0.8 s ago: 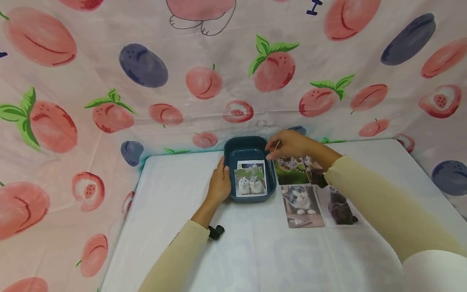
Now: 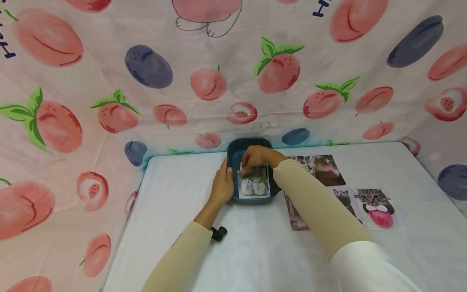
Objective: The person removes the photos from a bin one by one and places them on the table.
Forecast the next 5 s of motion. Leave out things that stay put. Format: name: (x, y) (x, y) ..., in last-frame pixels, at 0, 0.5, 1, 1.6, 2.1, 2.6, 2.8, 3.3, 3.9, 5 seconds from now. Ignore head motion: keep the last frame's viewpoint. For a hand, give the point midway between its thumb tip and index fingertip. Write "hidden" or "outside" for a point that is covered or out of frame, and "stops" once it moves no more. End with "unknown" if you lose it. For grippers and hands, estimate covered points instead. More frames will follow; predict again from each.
photo of two white kittens: (253, 184) (253, 184) (254, 183) (286, 161) (345, 164) (364, 163) (366, 164) (362, 168) stops
right hand: (243, 169) (244, 173) (249, 170) (285, 145) (338, 147) (355, 147) (356, 147) (352, 152) (347, 149) (254, 155)

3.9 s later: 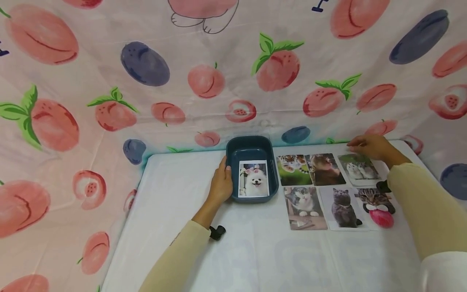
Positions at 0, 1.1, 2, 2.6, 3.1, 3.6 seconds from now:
photo of a fluffy white dog: (254, 178) (254, 178) (253, 180) (251, 179) (261, 165) (341, 166)
right hand: (348, 147) (252, 154) (242, 165) (243, 165) (261, 144) (340, 141)

